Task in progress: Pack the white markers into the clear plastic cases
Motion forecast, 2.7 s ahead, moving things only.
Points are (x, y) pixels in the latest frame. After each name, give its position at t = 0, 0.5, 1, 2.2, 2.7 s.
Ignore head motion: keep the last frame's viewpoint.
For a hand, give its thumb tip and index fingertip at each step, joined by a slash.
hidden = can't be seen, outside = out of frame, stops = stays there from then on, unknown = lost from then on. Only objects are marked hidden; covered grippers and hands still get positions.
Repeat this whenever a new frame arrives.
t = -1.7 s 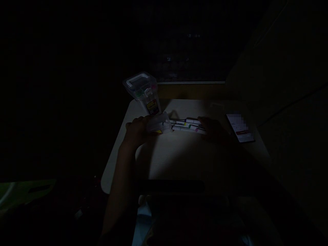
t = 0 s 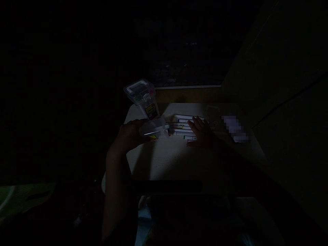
clear plastic marker case: (153, 129) (166, 125) (170, 125) (170, 126) (155, 124)
small bunch of white markers: hidden hidden hidden (177, 127) (191, 126)
left hand: (150, 137)/(149, 122) (163, 133)/(165, 117) (166, 132)/(168, 114) (164, 135)/(166, 118) (155, 132)/(151, 115)
right hand: (186, 145)/(188, 122) (189, 129)/(184, 122) unknown

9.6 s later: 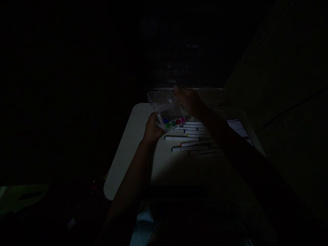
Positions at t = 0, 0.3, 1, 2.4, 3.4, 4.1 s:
clear plastic case with handled lid: (166, 115) (167, 116) (178, 122) (176, 125) (175, 125) (165, 123)
bunch of white markers with colored caps: hidden hidden (181, 127) (180, 130) (180, 129) (202, 130)
right hand: (175, 84)/(175, 100) (177, 116)/(177, 107) (187, 136)/(182, 121) (189, 134)/(181, 124) (191, 132)/(189, 123) (212, 134)/(209, 124)

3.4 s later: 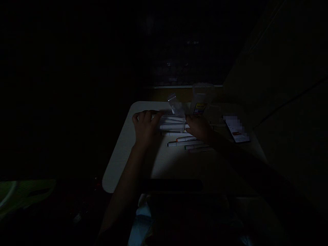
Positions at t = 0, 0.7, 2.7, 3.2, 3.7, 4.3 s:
clear plastic case with handled lid: (170, 120) (161, 119) (146, 101) (171, 96) (169, 98) (168, 94)
bunch of white markers with colored caps: (174, 124) (197, 125) (194, 125) stops
left hand: (160, 126)/(163, 113) (152, 126)/(152, 112) (151, 114)/(137, 99) (175, 110)/(169, 98) (171, 113)/(165, 102) (179, 126)/(174, 112)
right hand: (187, 127)/(185, 119) (209, 129)/(206, 120) (206, 127)/(204, 126) (208, 126)/(205, 125) (202, 104)/(205, 89) (203, 100)/(208, 87)

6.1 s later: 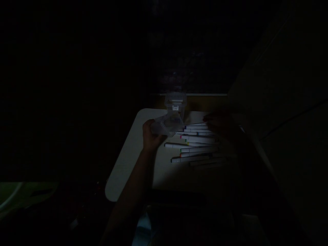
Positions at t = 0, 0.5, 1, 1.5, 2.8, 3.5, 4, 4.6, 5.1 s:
white marker with red cap: hidden (201, 116) (190, 121) (186, 123) (178, 131) stops
white marker with blue cap: hidden hidden hidden hidden hidden hidden hidden (199, 125) (206, 120)
right hand: (207, 123)/(202, 120) (218, 114)/(218, 106) (202, 121)/(201, 115) (199, 121)/(196, 116) (196, 126)/(192, 127) (205, 131)/(202, 133) (201, 134)/(198, 134) (205, 128)/(200, 124) (214, 120)/(211, 117)

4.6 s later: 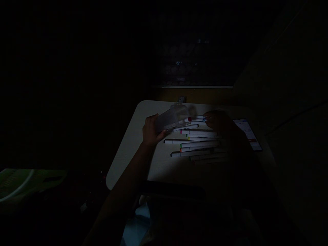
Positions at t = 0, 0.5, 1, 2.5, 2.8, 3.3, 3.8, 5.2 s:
white marker with blue cap: (201, 118) (208, 113) hidden (176, 122) stops
white marker: hidden hidden hidden hidden (203, 120) (203, 121) (203, 121) (207, 110)
right hand: (207, 122)/(202, 117) (218, 113)/(214, 110) unknown

